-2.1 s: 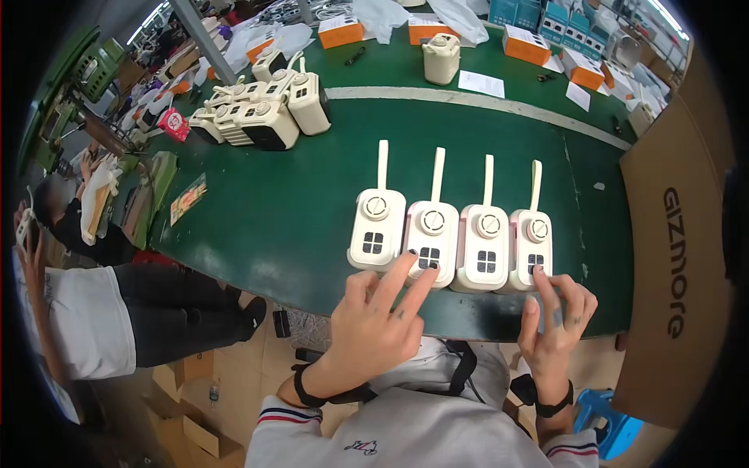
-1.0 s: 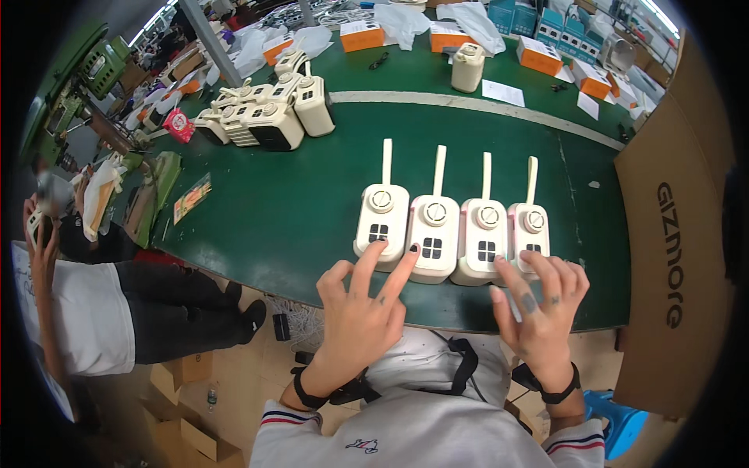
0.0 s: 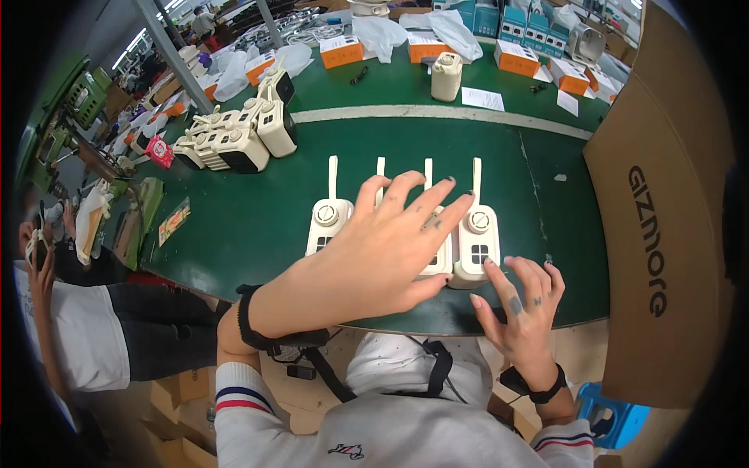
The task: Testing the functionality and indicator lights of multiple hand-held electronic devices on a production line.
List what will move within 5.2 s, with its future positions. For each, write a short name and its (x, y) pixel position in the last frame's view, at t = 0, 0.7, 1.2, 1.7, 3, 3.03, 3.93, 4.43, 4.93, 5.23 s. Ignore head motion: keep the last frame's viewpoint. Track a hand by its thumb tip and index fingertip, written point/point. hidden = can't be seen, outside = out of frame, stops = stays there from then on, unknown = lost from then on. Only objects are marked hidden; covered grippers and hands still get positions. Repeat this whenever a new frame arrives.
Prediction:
cream portable speaker with strap: (476, 245) (489, 216) (348, 129) (294, 111) stops
cream portable speaker with strap: (446, 77) (446, 77) (446, 77) (489, 77) (365, 111) stops
cream portable speaker with strap: (276, 89) (276, 89) (276, 89) (276, 89) (329, 76) (329, 75) (399, 101) (387, 88) stops
left hand: (436, 273)/(468, 200) (334, 256)/(329, 183) (364, 276)/(339, 217) (368, 281)/(334, 219) (318, 219)/(316, 186) (316, 212)/(318, 181) (306, 146)/(297, 123) (298, 143)/(292, 117) (294, 143)/(289, 116) (314, 196)/(309, 165)
right hand: (476, 299)/(490, 265) (492, 255)/(508, 220) (370, 151)/(365, 121) (480, 68)/(501, 58) (358, 91)/(339, 65) (356, 90)/(333, 66) (401, 94)/(410, 80) (453, 226)/(446, 200) (436, 255)/(435, 226) (433, 246)/(430, 217)

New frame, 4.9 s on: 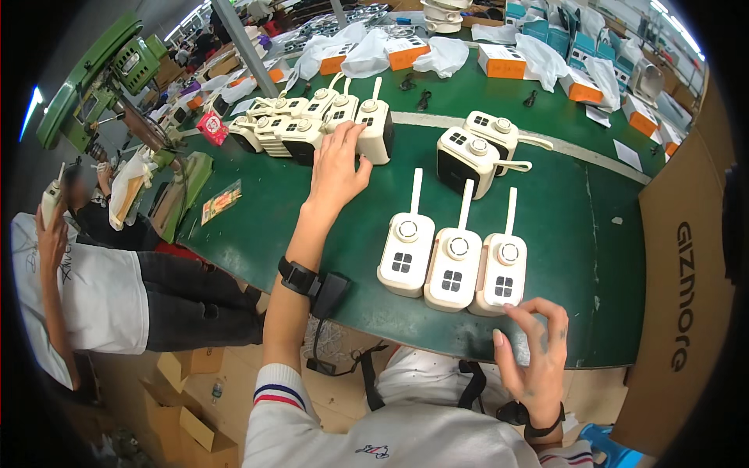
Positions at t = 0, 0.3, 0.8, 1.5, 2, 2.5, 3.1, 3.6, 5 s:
cream portable speaker with strap: (406, 254) (406, 254) (406, 254) (406, 254) (406, 254) (406, 254) (420, 233) (425, 226) (395, 65)
cream portable speaker with strap: (453, 269) (453, 269) (453, 269) (453, 269) (453, 269) (453, 269) (453, 269) (453, 269) (482, 87)
cream portable speaker with strap: (501, 274) (501, 274) (501, 274) (501, 274) (501, 274) (501, 274) (527, 242) (560, 104) (577, 109)
left hand: (360, 159)/(361, 127) (374, 238)/(378, 201) (409, 309)/(427, 276) (407, 301)/(441, 278) (401, 297)/(447, 272) (416, 286)/(442, 253) (433, 281)/(440, 206) (435, 280)/(440, 210) (425, 93)/(424, 70)
right hand: (495, 340)/(506, 310) (494, 326)/(502, 297) (481, 323)/(487, 293) (482, 322)/(494, 311) (482, 313)/(495, 309) (484, 293)/(502, 272) (518, 267)/(525, 204) (548, 110)/(561, 82) (474, 99)/(478, 70)

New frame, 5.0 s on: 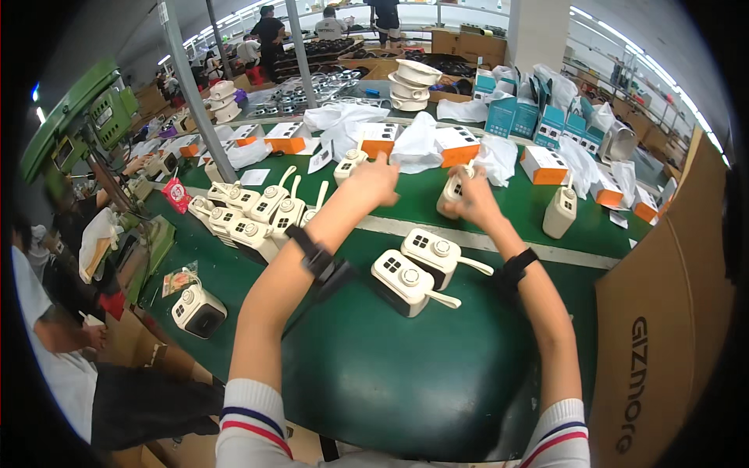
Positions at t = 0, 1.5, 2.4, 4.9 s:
cream portable speaker with strap: (351, 170) (350, 246) stops
cream portable speaker with strap: (454, 193) (443, 241) stops
cream portable speaker with strap: (401, 282) (376, 384) (389, 395) (384, 400)
cream portable speaker with strap: (431, 256) (410, 411) (421, 410) (421, 410)
left hand: (387, 199)/(391, 168) (361, 398)/(374, 363) (387, 428)/(383, 414) (382, 431)/(376, 422)
right hand: (446, 204)/(453, 169) (405, 446)/(412, 432) (410, 434)/(427, 429) (404, 436)/(422, 432)

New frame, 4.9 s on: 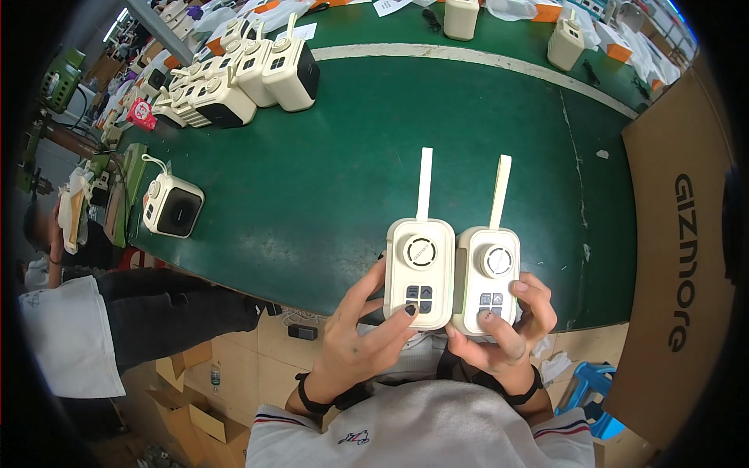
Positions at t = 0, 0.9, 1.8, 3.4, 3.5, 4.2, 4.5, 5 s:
left hand: (417, 321)/(414, 308) (417, 325)/(419, 307) (420, 320)/(439, 299) (430, 322)/(424, 306) (429, 322)/(421, 307) (416, 319)/(415, 307) (416, 318)/(411, 304) (407, 315)/(402, 302)
right hand: (448, 325)/(482, 318) (448, 330)/(486, 315) (455, 326)/(503, 309) (461, 323)/(490, 314) (459, 323)/(488, 314) (452, 324)/(481, 315) (450, 322)/(480, 312) (448, 322)/(476, 311)

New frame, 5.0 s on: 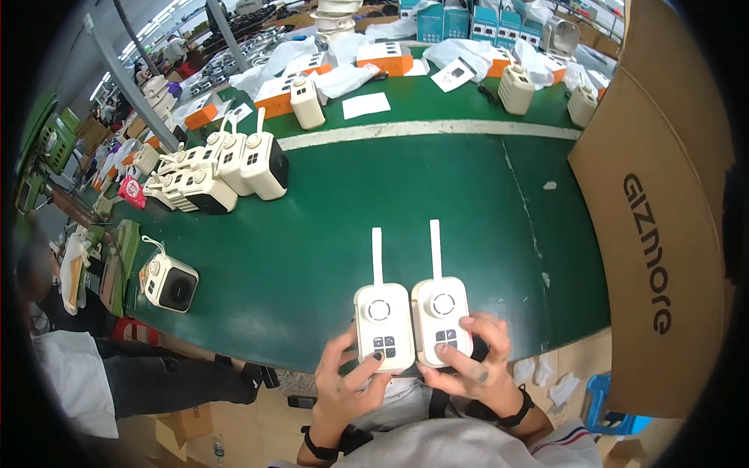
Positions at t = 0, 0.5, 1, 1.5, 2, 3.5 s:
cream portable speaker with strap: (384, 328) (384, 328) (384, 329) (379, 317) (335, 142) (341, 113)
cream portable speaker with strap: (442, 321) (443, 321) (440, 324) (438, 306) (441, 160) (461, 103)
left hand: (386, 364)/(374, 352) (385, 365)/(374, 352) (388, 368)/(377, 352) (401, 351)/(371, 311) (341, 161)/(314, 118) (356, 117)/(332, 110)
right hand: (423, 365)/(440, 350) (421, 367)/(439, 352) (422, 365)/(439, 353) (426, 348)/(443, 310) (448, 173)/(464, 148) (457, 117)/(465, 100)

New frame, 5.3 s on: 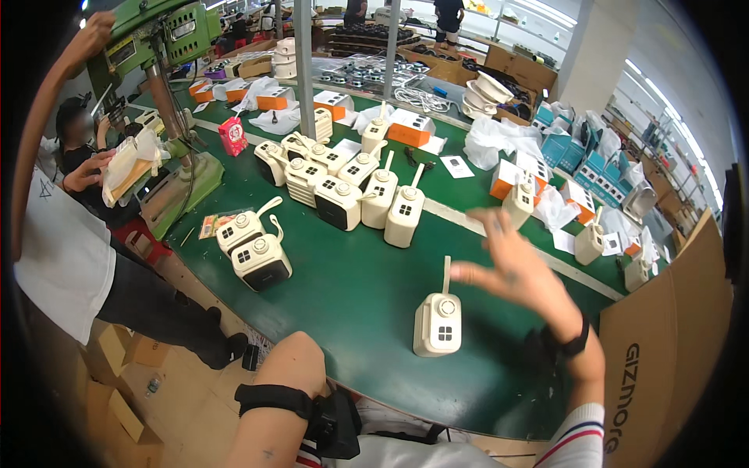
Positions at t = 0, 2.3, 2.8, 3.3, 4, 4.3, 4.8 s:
cream portable speaker with strap: (438, 324) (438, 324) (438, 324) (438, 324) (446, 308) (452, 330) (452, 330)
cream portable speaker with strap: (374, 136) (374, 136) (374, 136) (374, 136) (482, 312) (486, 337) (486, 337)
cream portable speaker with strap: (322, 125) (357, 149) (424, 136) (566, 272) (505, 304) (515, 337) (516, 340)
right hand: (450, 278)/(474, 215) (344, 155)/(339, 150) (430, 89)/(431, 100) (584, 211)/(578, 213) (498, 250)/(487, 257) (523, 280)/(510, 289) (538, 338)/(545, 311)

